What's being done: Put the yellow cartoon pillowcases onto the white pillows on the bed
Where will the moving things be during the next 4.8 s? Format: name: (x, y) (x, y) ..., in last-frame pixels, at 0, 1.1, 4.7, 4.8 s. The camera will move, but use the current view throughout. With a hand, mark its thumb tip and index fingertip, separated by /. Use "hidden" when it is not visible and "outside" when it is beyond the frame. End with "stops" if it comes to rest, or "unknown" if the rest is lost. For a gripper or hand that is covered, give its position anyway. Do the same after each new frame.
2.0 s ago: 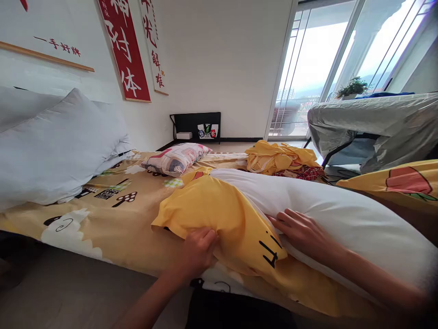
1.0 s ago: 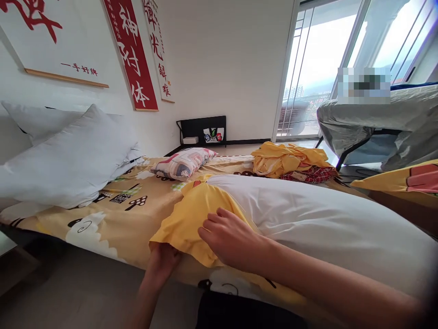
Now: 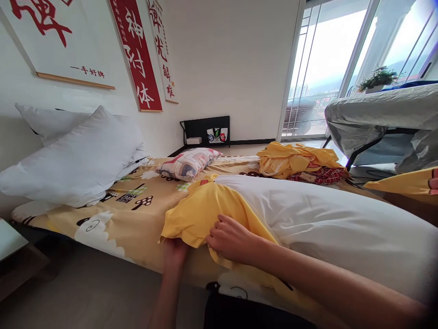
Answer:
yellow cartoon pillowcase: (209, 212) (210, 234) (203, 251) (203, 250)
white pillow with navy side band: (322, 224) (315, 227) (308, 225) (308, 223)
left hand: (175, 221)/(179, 211) (182, 219)/(182, 212) (154, 238)/(151, 218) (152, 236)/(150, 218)
right hand: (214, 241)/(217, 246) (186, 224)/(192, 217) (183, 197)/(182, 198) (182, 190)/(181, 191)

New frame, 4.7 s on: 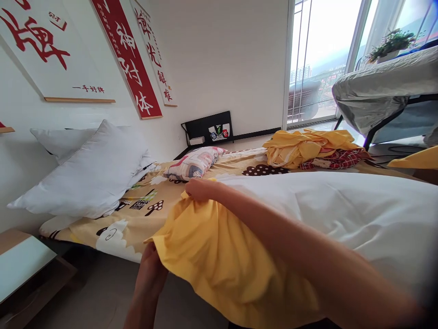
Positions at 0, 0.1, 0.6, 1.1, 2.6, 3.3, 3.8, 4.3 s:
yellow cartoon pillowcase: (219, 251) (219, 251) (239, 221) (251, 223) (242, 242) (244, 237) (238, 244) (230, 250)
white pillow with navy side band: (328, 215) (328, 214) (334, 216) (351, 211) (346, 205) (341, 198) (342, 209) (341, 213)
left hand: (169, 243)/(164, 223) (166, 241)/(163, 223) (167, 214)/(174, 201) (173, 190)/(176, 180) (167, 225)/(170, 209) (163, 232)/(161, 215) (167, 226)/(171, 210) (176, 228)/(179, 217)
right hand: (193, 199)/(191, 200) (190, 192)/(190, 193) (190, 259)/(202, 248) (255, 271)/(255, 287) (242, 225)/(264, 230) (262, 218)/(280, 228) (189, 209)/(187, 215) (176, 229)/(176, 223)

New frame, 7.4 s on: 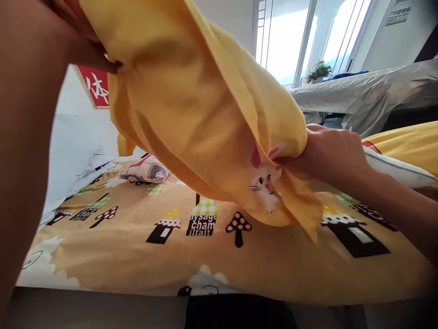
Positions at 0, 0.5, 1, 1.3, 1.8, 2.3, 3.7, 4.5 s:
yellow cartoon pillowcase: (205, 110) (207, 149) (209, 223) (200, 226) (208, 220) (209, 222) (148, 230) (134, 220)
white pillow with navy side band: (376, 164) (343, 120) (293, 191) (294, 198) (296, 197) (300, 200) (318, 228) (341, 231)
right hand: (270, 157)/(301, 144) (294, 148)/(293, 145) (251, 217)/(253, 215) (205, 192)/(209, 197) (240, 178)/(243, 169) (252, 166)/(253, 171) (251, 218)/(240, 205) (200, 208)/(195, 171)

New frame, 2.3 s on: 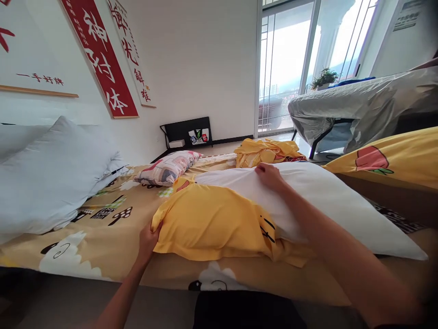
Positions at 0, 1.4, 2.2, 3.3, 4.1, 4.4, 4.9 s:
yellow cartoon pillowcase: (216, 222) (164, 224) (152, 215) (155, 178) (160, 173) (155, 187) (174, 185)
white pillow with navy side band: (301, 199) (307, 214) (318, 210) (313, 213) (339, 234) (377, 232) (327, 202)
left hand: (164, 221)/(161, 219) (172, 158)/(173, 167) (167, 173)/(169, 173) (193, 152)/(196, 148) (189, 181)/(188, 182) (221, 165)/(226, 163) (212, 156)/(217, 149)
right hand: (256, 169)/(257, 174) (252, 206)/(243, 197) (210, 202)/(206, 171) (212, 205)/(203, 184) (255, 189)/(249, 163) (237, 218)/(205, 214) (243, 163)/(236, 162)

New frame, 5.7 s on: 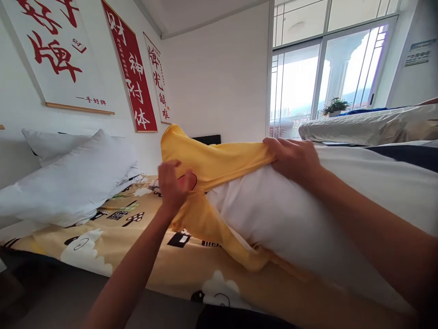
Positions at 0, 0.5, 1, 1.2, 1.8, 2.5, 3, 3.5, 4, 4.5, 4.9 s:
yellow cartoon pillowcase: (205, 174) (215, 197) (207, 204) (206, 205) (205, 198) (208, 196) (198, 196) stops
white pillow with navy side band: (301, 210) (307, 222) (294, 231) (290, 232) (279, 228) (283, 228) (284, 223) (281, 215) stops
left hand: (191, 170)/(183, 165) (188, 167)/(185, 173) (163, 183)/(164, 182) (164, 185)/(162, 183) (148, 182)/(147, 178) (187, 216)/(187, 202) (184, 207)/(185, 209) (174, 207)/(173, 210) (164, 199)/(165, 200) (164, 189)/(159, 178) (169, 184)/(168, 184)
right hand: (277, 155)/(266, 146) (276, 185)/(266, 184) (215, 168)/(214, 161) (201, 184)/(203, 179) (217, 169)/(224, 171) (226, 168)/(245, 174) (205, 173)/(207, 164) (207, 177)/(214, 177) (209, 179)/(217, 180) (208, 179)/(218, 182) (211, 173)/(219, 178)

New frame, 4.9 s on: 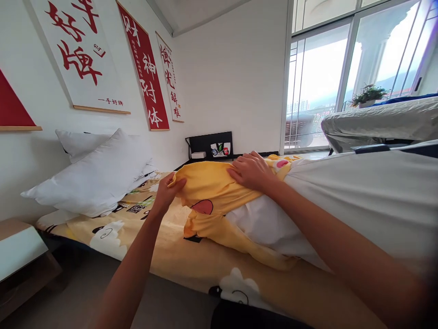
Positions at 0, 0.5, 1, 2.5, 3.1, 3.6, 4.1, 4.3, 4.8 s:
yellow cartoon pillowcase: (216, 192) (218, 188) (211, 192) (207, 193) (203, 192) (208, 195) (216, 202) stops
white pillow with navy side band: (311, 212) (312, 221) (322, 219) (329, 211) (343, 209) (325, 198) (307, 201) (299, 203) (287, 203)
left hand: (188, 179)/(186, 179) (167, 162)/(160, 170) (166, 162)/(161, 170) unknown
right hand: (230, 169)/(237, 174) (254, 153)/(265, 162) (283, 185)/(268, 166) (288, 166)/(279, 169) (282, 179)/(272, 178) (298, 218)/(286, 196) (254, 209)/(250, 197) (265, 213)/(256, 202) (321, 236)/(296, 215)

